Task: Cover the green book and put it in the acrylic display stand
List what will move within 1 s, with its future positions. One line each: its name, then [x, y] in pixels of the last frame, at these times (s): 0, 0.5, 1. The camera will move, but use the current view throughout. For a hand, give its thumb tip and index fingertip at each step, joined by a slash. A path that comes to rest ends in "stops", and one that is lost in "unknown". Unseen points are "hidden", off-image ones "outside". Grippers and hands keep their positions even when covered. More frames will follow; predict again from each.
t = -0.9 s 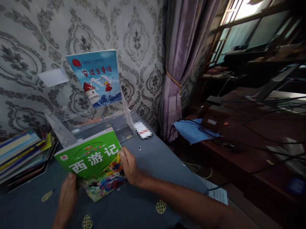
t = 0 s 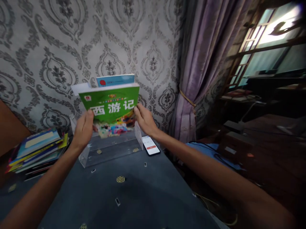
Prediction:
green Journey to the West book: [112, 113] [118, 106] [120, 105]
left hand: [93, 108]/[99, 115] [99, 101]/[106, 103] [103, 100]/[108, 106]

